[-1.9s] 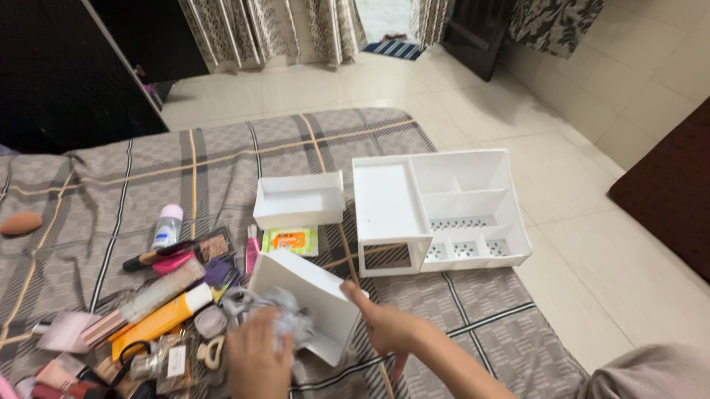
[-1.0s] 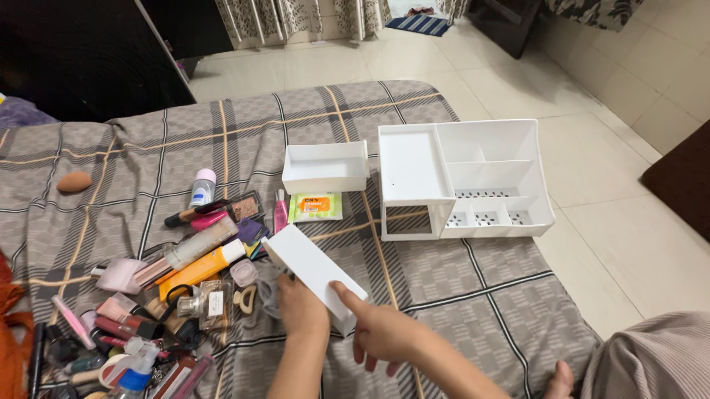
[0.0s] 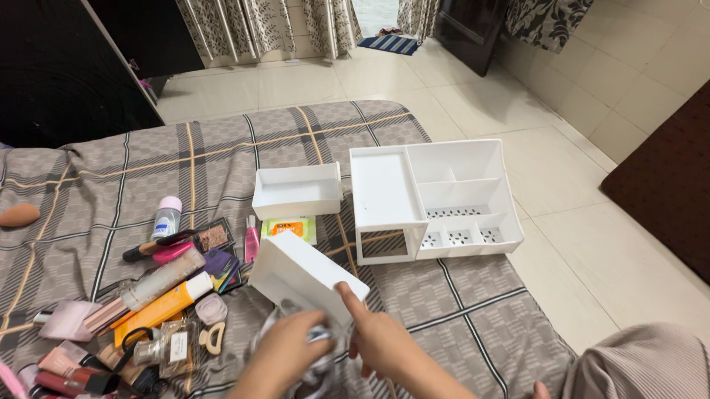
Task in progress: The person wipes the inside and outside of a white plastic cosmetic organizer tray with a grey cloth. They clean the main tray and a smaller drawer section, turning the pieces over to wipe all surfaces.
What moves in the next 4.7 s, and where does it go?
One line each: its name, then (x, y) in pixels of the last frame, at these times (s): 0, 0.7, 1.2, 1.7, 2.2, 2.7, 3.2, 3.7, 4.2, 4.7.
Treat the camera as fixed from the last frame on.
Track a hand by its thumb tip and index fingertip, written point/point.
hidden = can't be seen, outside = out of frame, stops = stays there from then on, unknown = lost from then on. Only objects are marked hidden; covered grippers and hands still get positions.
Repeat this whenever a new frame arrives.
white plastic drawer: (305, 279) (298, 292) (307, 277) (290, 278) (301, 279) (293, 288) (289, 305) (292, 301) (276, 263) (279, 296)
grey cloth: (291, 338) (231, 330) (250, 320) (235, 324) (243, 336) (245, 336) (223, 359) (230, 360) (256, 357) (225, 367)
left hand: (324, 347)/(322, 326) (302, 325)/(303, 303) (309, 325)/(310, 301) (295, 314)/(297, 289) (306, 306)/(302, 286) (301, 341)/(308, 307) (295, 343)/(291, 308) (305, 342)/(306, 308) (269, 294)/(269, 267) (297, 334)/(285, 303)
right hand: (368, 341)/(342, 282) (355, 354)/(328, 297) (367, 329)/(344, 265) (356, 321)/(322, 283) (356, 353)/(327, 314) (350, 358)/(335, 322) (353, 365)/(345, 326) (327, 357)/(323, 310) (337, 330)/(319, 283) (332, 331)/(330, 292)

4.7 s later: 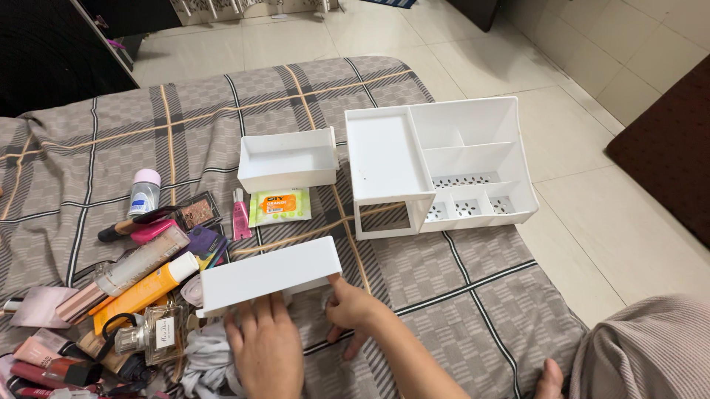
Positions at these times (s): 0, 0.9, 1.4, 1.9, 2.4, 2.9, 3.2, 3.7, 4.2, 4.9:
white plastic drawer: (270, 278) (268, 269) (278, 272) (272, 269) (278, 267) (274, 268) (269, 275) (277, 300) (296, 316) (296, 286)
grey cloth: (213, 357) (224, 390) (249, 357) (252, 317) (251, 328) (254, 332) (225, 325) outside outside (207, 330)
left hand: (291, 318)/(277, 285) (181, 275)/(177, 250) (255, 291)/(239, 262) (241, 276)/(233, 253) (252, 280)/(242, 258) (228, 279)/(216, 261) (300, 288)/(296, 260) (90, 383)/(78, 351) (291, 318)/(278, 285) (265, 323)/(285, 267)
right hand: (330, 312)/(326, 271) (338, 323)/(325, 296) (338, 302)/(318, 236) (348, 310)/(317, 246) (336, 316)/(327, 244) (325, 321)/(326, 246) (331, 331)/(328, 255) (366, 377)/(329, 324) (337, 322)/(339, 270) (344, 313)/(345, 262)

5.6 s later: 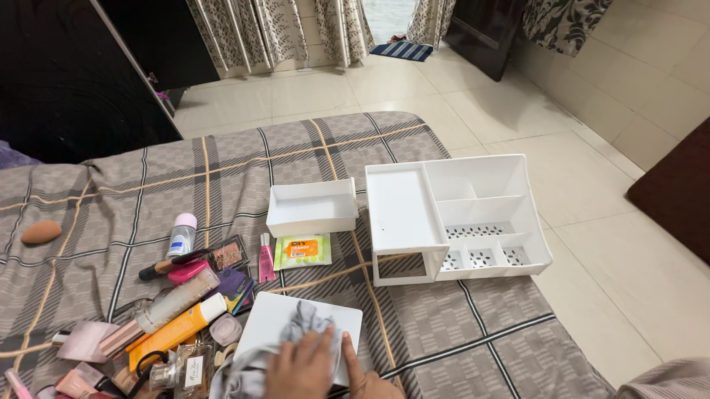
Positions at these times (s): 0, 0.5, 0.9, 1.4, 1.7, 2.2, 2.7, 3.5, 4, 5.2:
white plastic drawer: (297, 332) (305, 342) (303, 339) (306, 339) (304, 333) (303, 356) stops
grey cloth: (272, 355) (253, 358) (252, 366) (242, 377) (264, 390) outside outside outside outside outside
blue spray bottle: outside outside outside outside outside outside outside (263, 394) outside outside
left hand: (324, 359)/(324, 327) (305, 343)/(305, 313) (306, 354)/(313, 328) (285, 367)/(283, 332) outside/(325, 362) outside outside (305, 363)/(287, 375) (219, 348)/(198, 354) (245, 336)/(236, 319)
right hand: (359, 381)/(349, 336) (365, 390)/(352, 342) (371, 385)/(349, 336) (369, 378)/(354, 331) (364, 390)/(362, 328) outside/(180, 398) (240, 385)/(206, 374) (378, 236)/(355, 233) (321, 300)/(280, 292) (366, 357)/(357, 307)

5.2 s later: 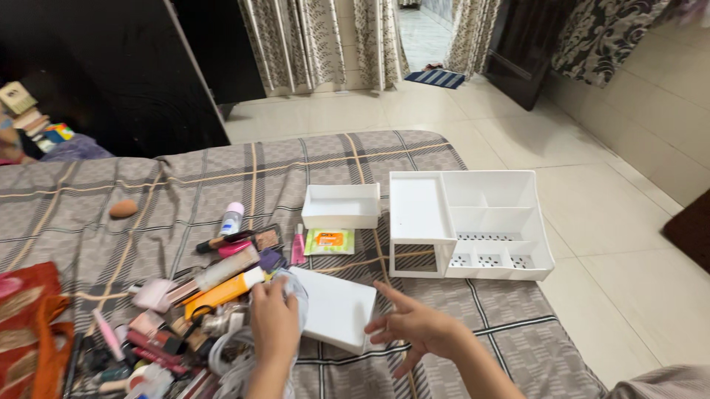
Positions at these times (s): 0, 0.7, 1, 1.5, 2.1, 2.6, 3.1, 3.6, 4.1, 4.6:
white plastic drawer: (328, 308) (325, 310) (328, 316) (324, 309) (326, 308) (327, 310) (329, 308) (336, 312) (343, 322) (349, 314)
grey cloth: (253, 349) (296, 329) (282, 321) (287, 329) (291, 329) (287, 329) (293, 342) (260, 330) stops
left hand: (287, 293)/(280, 279) (356, 316)/(357, 302) (331, 304)/(327, 294) (346, 333)/(344, 306) (352, 304)/(359, 282) (334, 331)/(338, 310) (347, 358)/(355, 332) (321, 333)/(342, 266) (325, 341)/(344, 286) (332, 322)/(363, 289)
right hand: (384, 321)/(380, 284) (388, 367)/(382, 314) (381, 370)/(376, 312) (367, 367)/(373, 306) (376, 368)/(386, 309) (369, 371)/(380, 309) (366, 379)/(386, 312) (395, 339)/(387, 294) (372, 351)/(378, 291) (395, 367)/(376, 307)

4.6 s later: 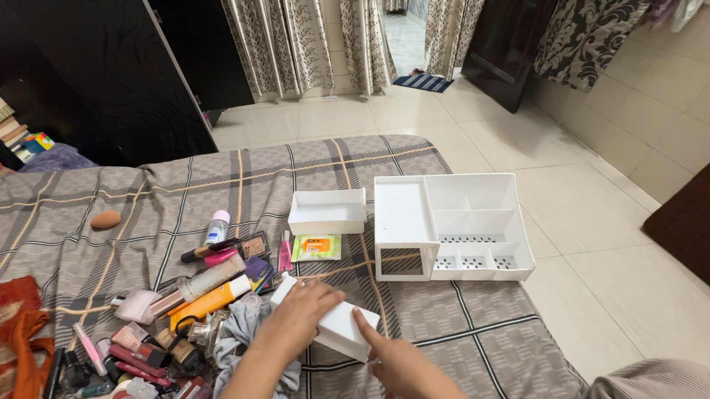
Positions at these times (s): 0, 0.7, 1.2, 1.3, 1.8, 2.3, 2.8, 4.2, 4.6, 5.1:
white plastic drawer: (327, 319) (322, 319) (320, 324) (320, 320) (326, 327) (322, 322) (343, 306) (331, 309) stops
grey cloth: (242, 341) (313, 315) (321, 320) (320, 313) (299, 321) (299, 322) (306, 357) (278, 330) (289, 298) (313, 297)
left hand: (312, 328)/(341, 294) (338, 330)/(334, 303) (350, 329)/(354, 304) (336, 325)/(334, 298) (312, 315)/(297, 288) (307, 311)/(299, 291) (343, 325)/(345, 272) (258, 283)/(227, 288) (326, 287)/(315, 270) (365, 310)/(347, 274)
right hand: (375, 370)/(355, 312) (371, 371)/(362, 314) (375, 372)/(375, 320) (376, 377)/(371, 315) (377, 384)/(359, 320) (384, 374)/(361, 312) (435, 357)/(406, 307) (363, 349)/(355, 292) (362, 357)/(341, 305) (389, 338)/(383, 286)

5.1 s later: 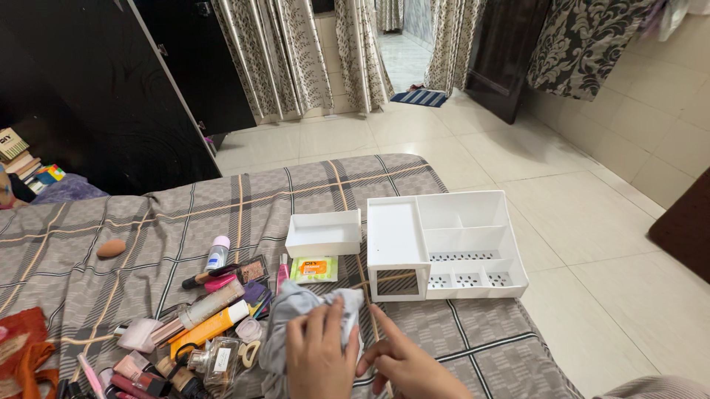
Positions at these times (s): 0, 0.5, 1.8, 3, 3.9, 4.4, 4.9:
white plastic drawer: (324, 332) (332, 327) (317, 326) (322, 320) (319, 313) (331, 324) (345, 348)
grey cloth: (302, 324) (296, 313) (296, 340) (291, 337) (291, 329) (307, 325) (323, 359)
left hand: (355, 334)/(336, 299) (326, 328)/(317, 303) (343, 340)/(329, 313) (319, 336)/(310, 309) (341, 327)/(334, 304) (333, 336)/(321, 277) (313, 373)/(329, 316)
right hand: (381, 362)/(375, 308) (354, 378)/(346, 311) (359, 362)/(353, 304) (370, 355)/(350, 294) (371, 350)/(357, 296) (370, 354)/(357, 293) (400, 390)/(370, 337)

